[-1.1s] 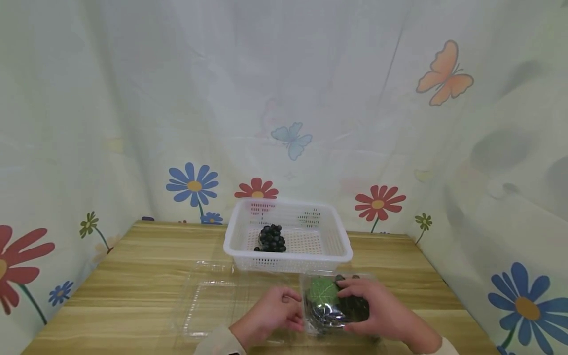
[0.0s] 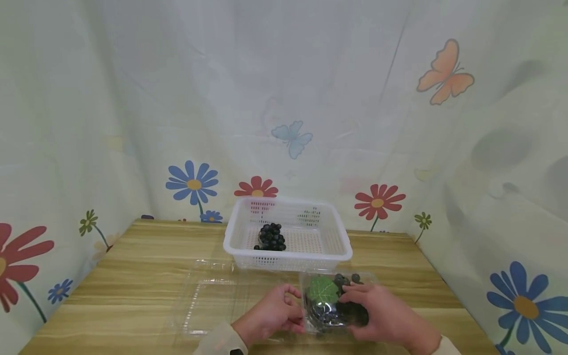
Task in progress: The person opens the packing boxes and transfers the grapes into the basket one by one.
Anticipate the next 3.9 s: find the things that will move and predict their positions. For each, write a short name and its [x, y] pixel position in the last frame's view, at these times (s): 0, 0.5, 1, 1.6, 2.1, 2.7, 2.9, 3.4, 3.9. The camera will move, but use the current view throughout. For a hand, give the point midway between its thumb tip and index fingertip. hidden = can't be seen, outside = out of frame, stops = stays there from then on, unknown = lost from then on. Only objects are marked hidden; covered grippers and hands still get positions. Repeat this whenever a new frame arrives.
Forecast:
right hand: [335, 311] [331, 310] [329, 311] [323, 317] [323, 314] [322, 313] stops

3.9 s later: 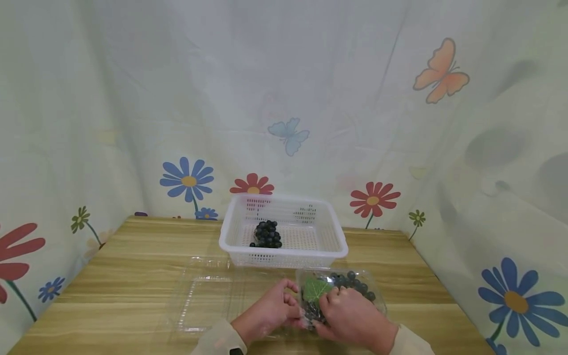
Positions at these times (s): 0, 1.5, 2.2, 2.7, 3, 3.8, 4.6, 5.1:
clear plastic clamshell box: [339, 301] [338, 299] [339, 298] [342, 300] [343, 301] [347, 300] [360, 299] [367, 299]
large dark grape bunch with green leaf: [336, 300] [336, 300] [336, 300] [336, 300] [343, 308] [345, 313] [347, 319] [345, 320]
left hand: [295, 299] [296, 301] [296, 301] [296, 301] [295, 301] [295, 299] [299, 296] [300, 287]
right hand: [314, 312] [330, 302] [350, 301] [354, 294] [357, 286] [371, 274] [392, 269] [401, 271]

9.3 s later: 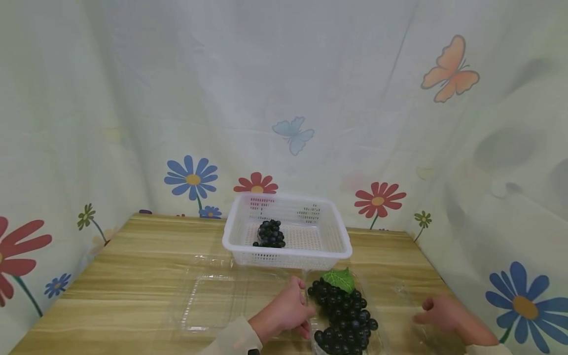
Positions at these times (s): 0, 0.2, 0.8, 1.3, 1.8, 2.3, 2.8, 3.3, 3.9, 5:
right hand: [409, 312] [389, 289] [355, 276] [343, 276] [342, 287] [339, 295] [330, 294] [328, 295] [324, 297] [327, 300]

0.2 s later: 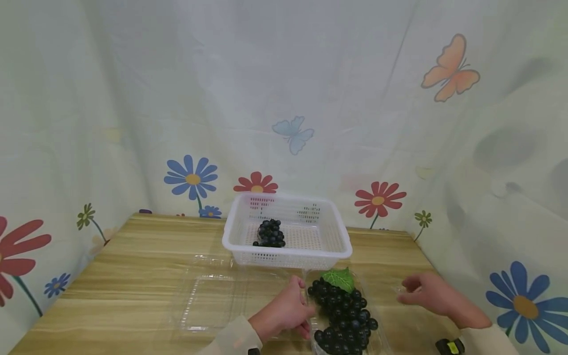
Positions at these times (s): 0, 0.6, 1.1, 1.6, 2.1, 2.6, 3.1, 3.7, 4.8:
right hand: [389, 289] [355, 275] [343, 275] [342, 286] [339, 295] [330, 294] [328, 295] [324, 297] [327, 300]

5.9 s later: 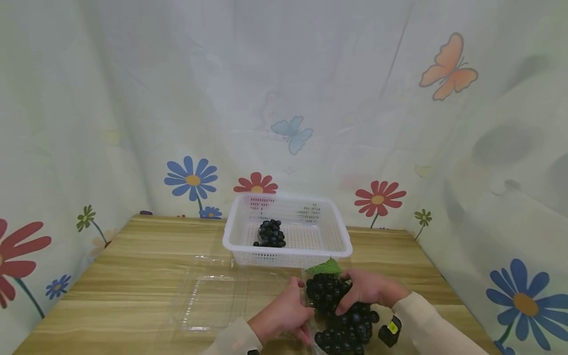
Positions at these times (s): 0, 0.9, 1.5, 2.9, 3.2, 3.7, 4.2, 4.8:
large dark grape bunch with green leaf: [343, 313] [347, 305] [351, 297] [354, 287] [353, 282] [351, 273] [344, 261] [337, 242]
right hand: [329, 296] [332, 285] [332, 278] [335, 267] [334, 264] [332, 254] [329, 243] [326, 224]

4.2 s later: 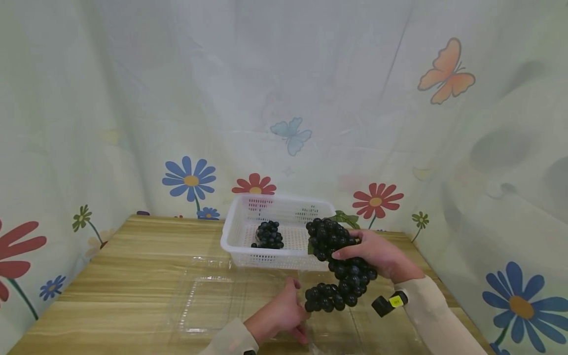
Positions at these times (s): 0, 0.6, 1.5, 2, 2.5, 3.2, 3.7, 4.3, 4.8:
clear plastic clamshell box: [362, 319] [361, 317] [360, 316] [359, 316] [357, 315] [353, 316] stops
large dark grape bunch with green leaf: [343, 262] [335, 244] [325, 226] [323, 221] [319, 219] [314, 221] [312, 224] [307, 226] [306, 229]
right hand: [328, 244] [325, 226] [318, 211] [320, 206] [314, 204] [310, 207] [307, 212] [302, 214] [300, 216]

